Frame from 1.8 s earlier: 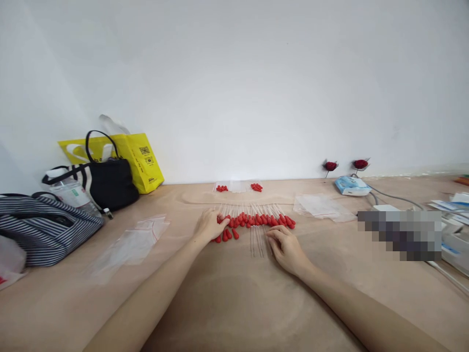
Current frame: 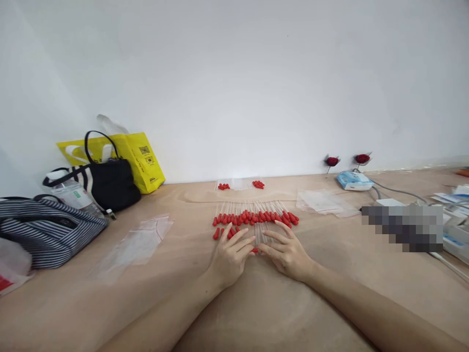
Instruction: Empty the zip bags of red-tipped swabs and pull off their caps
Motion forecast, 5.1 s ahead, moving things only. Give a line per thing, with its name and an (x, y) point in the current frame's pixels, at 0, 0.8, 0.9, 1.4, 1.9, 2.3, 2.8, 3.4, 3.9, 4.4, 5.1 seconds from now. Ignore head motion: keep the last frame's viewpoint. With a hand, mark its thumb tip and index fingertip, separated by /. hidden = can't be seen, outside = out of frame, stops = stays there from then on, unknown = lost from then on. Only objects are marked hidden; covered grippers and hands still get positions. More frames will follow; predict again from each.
red swab cap: (254, 251) (249, 249) (247, 242) (213, 231) (214, 234) (215, 235) hidden hidden hidden hidden hidden
clear swab stem: (260, 250) (269, 238) (270, 230) (270, 231) (268, 236) (268, 239) (268, 239) hidden hidden hidden hidden
red swab cap: hidden hidden hidden hidden hidden hidden (218, 220) (236, 231) (250, 247) (254, 248) (256, 252)
clear swab stem: hidden hidden hidden hidden hidden hidden hidden (252, 221) (260, 247) (259, 247) (260, 252)
left hand: (251, 250)/(256, 251) (245, 249)/(250, 248) (241, 242)/(245, 239) (215, 232)/(211, 230) (215, 237)/(215, 234) (216, 235)/(212, 232) (226, 220)/(219, 226) (232, 234)/(231, 235) (245, 249)/(245, 247) (254, 250)/(260, 243) (252, 253)/(258, 252)
right hand: (266, 251)/(256, 250) (276, 242)/(267, 236) (277, 237)/(268, 230) (281, 232)/(273, 230) (275, 236)/(267, 234) (277, 235)/(269, 234) (278, 236)/(273, 235) (279, 235)/(275, 220) (263, 247)/(258, 244) (265, 249)/(255, 245) (270, 253)/(257, 251)

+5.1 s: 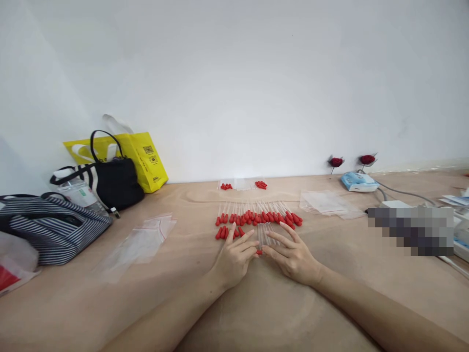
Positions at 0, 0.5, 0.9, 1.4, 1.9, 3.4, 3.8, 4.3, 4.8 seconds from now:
red swab cap: (259, 252) (258, 254) (247, 246) (217, 225) hidden hidden hidden hidden hidden
clear swab stem: (264, 252) (264, 254) (276, 240) (278, 232) hidden hidden hidden hidden hidden
red swab cap: hidden hidden hidden hidden (225, 229) (250, 246) (251, 246) (254, 248) (255, 253)
left hand: (255, 253)/(261, 253) (253, 253)/(260, 258) (245, 247)/(251, 248) (219, 226)/(218, 221) (231, 229)/(227, 227) (245, 248)/(250, 244) (245, 249)/(251, 244) (253, 249)/(259, 245) (245, 249)/(254, 252)
right hand: (274, 254)/(260, 252) (275, 256)/(261, 254) (284, 246)/(272, 240) (288, 234)/(279, 231) (277, 236)/(269, 236) (266, 247)/(258, 245) (265, 249)/(260, 245) (264, 250)/(258, 246) (269, 251)/(263, 251)

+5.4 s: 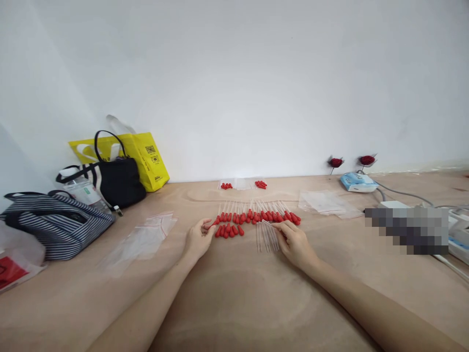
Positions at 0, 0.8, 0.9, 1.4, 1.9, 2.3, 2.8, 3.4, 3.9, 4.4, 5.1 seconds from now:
clear swab stem: (270, 224) (250, 233) (249, 234) (252, 238) hidden hidden hidden hidden hidden hidden hidden
red swab cap: hidden hidden hidden hidden (247, 210) (236, 232) (246, 241) (252, 243) (252, 246) (240, 231) (218, 220)
clear swab stem: hidden hidden hidden hidden hidden (258, 224) (257, 242) (257, 243) (258, 245) (261, 234) (251, 228)
left hand: (214, 227)/(212, 222) (215, 225)/(214, 228) (215, 225)/(214, 228) (238, 221)/(235, 217) (251, 209)/(247, 215) (242, 232)/(241, 233) (246, 244)/(246, 242) (250, 245)/(254, 244) (247, 246)/(253, 249) (236, 233)/(241, 228) (220, 221)/(217, 221)
right hand: (279, 233)/(270, 227) (252, 242)/(251, 245) (248, 244)/(251, 246) (274, 235)/(274, 238) (282, 236)/(282, 242) (279, 237)/(274, 225) (263, 243)/(255, 239) (263, 245)/(254, 242) (263, 245)/(256, 244) (272, 242)/(260, 234) (254, 231)/(251, 233)

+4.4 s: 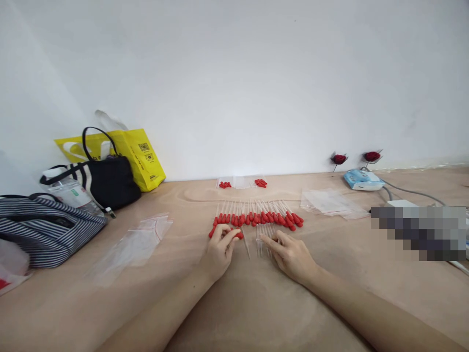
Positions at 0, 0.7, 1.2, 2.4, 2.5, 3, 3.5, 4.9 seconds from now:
red swab cap: (240, 235) (216, 223) hidden hidden hidden hidden hidden hidden
clear swab stem: (262, 238) (251, 231) hidden hidden hidden hidden hidden hidden
red swab cap: hidden hidden (229, 217) (247, 247) (247, 247) (253, 249) (245, 251) (213, 231)
clear swab stem: hidden hidden hidden (257, 247) (257, 247) (259, 250) (269, 245) (249, 234)
left hand: (235, 237)/(240, 231) (217, 224)/(215, 223) (239, 218)/(232, 219) (245, 249)/(246, 249) (248, 250)/(250, 246) (250, 251)/(255, 248) (239, 250)/(246, 248) unknown
right hand: (274, 247)/(261, 238) (254, 234)/(251, 236) (242, 250)/(245, 239) (266, 250)/(257, 245) (269, 249)/(257, 245) (263, 251)/(256, 247) (274, 245)/(266, 240) (243, 245)/(250, 243)

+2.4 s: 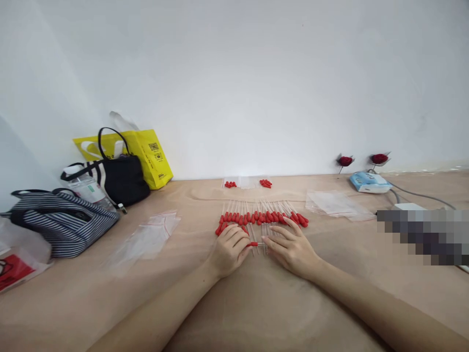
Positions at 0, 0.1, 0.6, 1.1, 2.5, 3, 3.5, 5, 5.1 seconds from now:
red swab cap: (253, 244) (253, 244) (258, 246) (251, 247) (220, 228) hidden hidden hidden hidden
clear swab stem: (262, 244) (263, 245) (265, 248) (274, 243) (254, 232) (256, 239) (256, 239) hidden hidden
red swab cap: hidden hidden hidden hidden hidden (214, 223) (212, 222) (261, 247) (260, 247)
clear swab stem: hidden hidden hidden hidden hidden (219, 206) (216, 205) (268, 248) (267, 249)
right hand: (272, 248)/(262, 242) (275, 247)/(263, 243) (268, 248)/(262, 244) (280, 244)/(271, 238) (249, 242)/(255, 241) (282, 232)/(280, 232) (285, 233)/(281, 234) (270, 249)/(262, 242) (269, 250)/(262, 244)

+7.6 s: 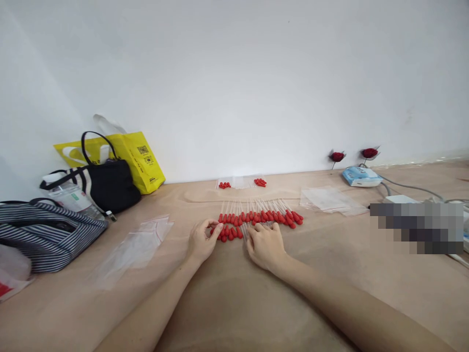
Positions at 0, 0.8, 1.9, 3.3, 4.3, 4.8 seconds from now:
red swab cap: hidden hidden (249, 247) (237, 236) (205, 231) (209, 233)
clear swab stem: hidden hidden (260, 248) (263, 236) (246, 232) (246, 240)
right hand: (250, 237)/(251, 239) (283, 229)/(280, 235) (265, 247)/(255, 244) (274, 245)/(263, 236) (245, 240)/(247, 243) (285, 224)/(282, 230)

